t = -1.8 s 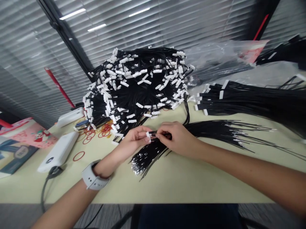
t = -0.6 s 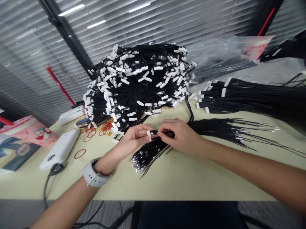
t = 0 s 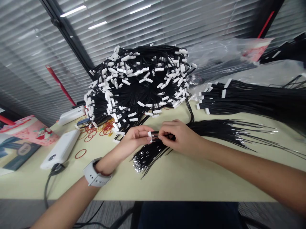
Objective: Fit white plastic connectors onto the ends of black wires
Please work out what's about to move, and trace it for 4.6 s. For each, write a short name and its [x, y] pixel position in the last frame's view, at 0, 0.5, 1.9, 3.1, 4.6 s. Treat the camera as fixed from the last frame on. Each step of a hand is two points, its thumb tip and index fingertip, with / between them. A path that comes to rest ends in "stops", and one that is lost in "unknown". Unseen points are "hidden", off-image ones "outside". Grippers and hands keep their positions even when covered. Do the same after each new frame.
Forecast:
right hand: [162, 136]/[163, 141] [162, 134]/[162, 140] [161, 136]/[160, 142] [161, 131]/[161, 134] [160, 134]/[162, 138]

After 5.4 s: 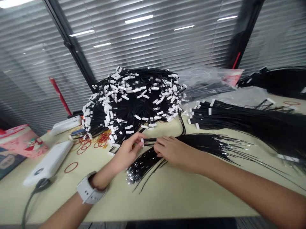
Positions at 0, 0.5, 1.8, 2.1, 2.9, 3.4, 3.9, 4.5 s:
black wire with metal tip: hidden [156, 152] [166, 141] [166, 141] [166, 143] [166, 143] [166, 143] [164, 142]
left hand: [144, 143]/[147, 140] [147, 145]/[145, 143] [146, 145]/[145, 141] [146, 145]/[145, 142] [147, 147]/[145, 142] [147, 146]/[145, 142] [146, 146]/[145, 143] [149, 148]/[147, 145]
right hand: [161, 152]/[160, 155] [158, 151]/[159, 154] [168, 142]/[171, 147] [168, 142]/[172, 147] [168, 144]/[172, 149] [168, 143]/[172, 148] [168, 144]/[172, 149] [165, 142]/[169, 147]

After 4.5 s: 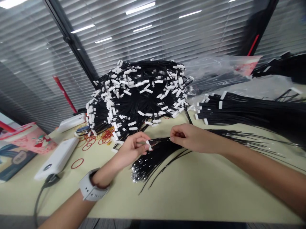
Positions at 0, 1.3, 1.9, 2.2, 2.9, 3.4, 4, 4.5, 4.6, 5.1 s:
black wire with metal tip: [169, 139] [166, 140] [166, 141] [166, 140] [158, 146] [155, 139] [157, 145] hidden hidden hidden
left hand: [153, 146]/[151, 143] [151, 142]/[150, 136] [151, 142]/[150, 137] [152, 143]/[151, 138] [155, 147]/[155, 142] [153, 142]/[153, 138] [155, 145]/[154, 141] [154, 146]/[154, 142] [153, 145]/[153, 141] [151, 141]/[150, 137]
right hand: [171, 139]/[175, 144] [170, 141]/[172, 146] [172, 141]/[173, 147] [172, 140]/[173, 146] [162, 142]/[162, 148] [164, 140]/[156, 142] [163, 144]/[157, 144] [162, 158]/[158, 156] [163, 168]/[162, 166] [160, 154]/[160, 156]

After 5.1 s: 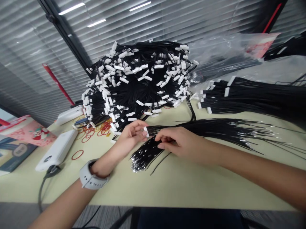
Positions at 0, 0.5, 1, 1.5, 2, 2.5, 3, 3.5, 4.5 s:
white plastic connector with attached black wires: [146, 132] [145, 131] [145, 131] [147, 132] [149, 132] [145, 126] [147, 122] [144, 125] [149, 130]
black wire with metal tip: [157, 145] [163, 130] [164, 130] [161, 133] [154, 133] hidden hidden hidden hidden
black wire with metal tip: hidden hidden hidden hidden hidden hidden hidden [157, 137] [163, 128]
left hand: [150, 132]/[149, 128] [149, 131]/[148, 126] [149, 131]/[148, 126] [151, 133]/[150, 128] [152, 133]/[152, 126] [149, 132]/[154, 126] [152, 125]/[152, 126] [150, 126]/[149, 127] [153, 130]/[153, 133]
right hand: [159, 144]/[160, 147] [166, 130]/[169, 135] [167, 130]/[171, 136] [164, 134]/[167, 138] [159, 131]/[159, 136] [159, 135]/[153, 134] [162, 147]/[162, 152] [161, 136]/[161, 141] [165, 128]/[167, 133]

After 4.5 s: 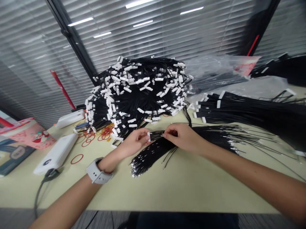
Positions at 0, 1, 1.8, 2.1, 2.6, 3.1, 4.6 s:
white plastic connector with attached black wires: [149, 137] [142, 133] [142, 132] [142, 133] [143, 133] [144, 133] [146, 134]
black wire with metal tip: [162, 135] [158, 133] [156, 132] [156, 132] stops
left hand: [152, 137]/[153, 139] [154, 136]/[151, 133] [153, 132]/[151, 132] [151, 132]/[151, 131] [149, 131]/[149, 133] [150, 133]/[151, 133] [153, 132]/[154, 136]
right hand: [164, 135]/[165, 140] [165, 133]/[165, 138] [162, 133]/[164, 138] [161, 134]/[162, 139] [161, 135]/[162, 140] [160, 138]/[161, 143] [161, 135]/[159, 128]

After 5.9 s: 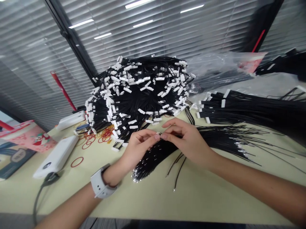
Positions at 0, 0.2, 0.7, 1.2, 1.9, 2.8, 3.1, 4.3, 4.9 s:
left hand: [160, 136]/[160, 138] [159, 136]/[159, 138] [160, 137]/[159, 138] [156, 133]/[156, 134] [151, 136]/[154, 135] [153, 134]/[157, 133] [156, 135]/[159, 136] [159, 141]/[160, 135] [159, 141]/[161, 136]
right hand: [162, 133]/[163, 129] [161, 134]/[163, 129] [161, 137]/[162, 131] [162, 134]/[162, 139] [166, 136]/[169, 143] [169, 135]/[170, 143] [167, 136]/[169, 143] [168, 140]/[168, 146] [168, 139]/[170, 146]

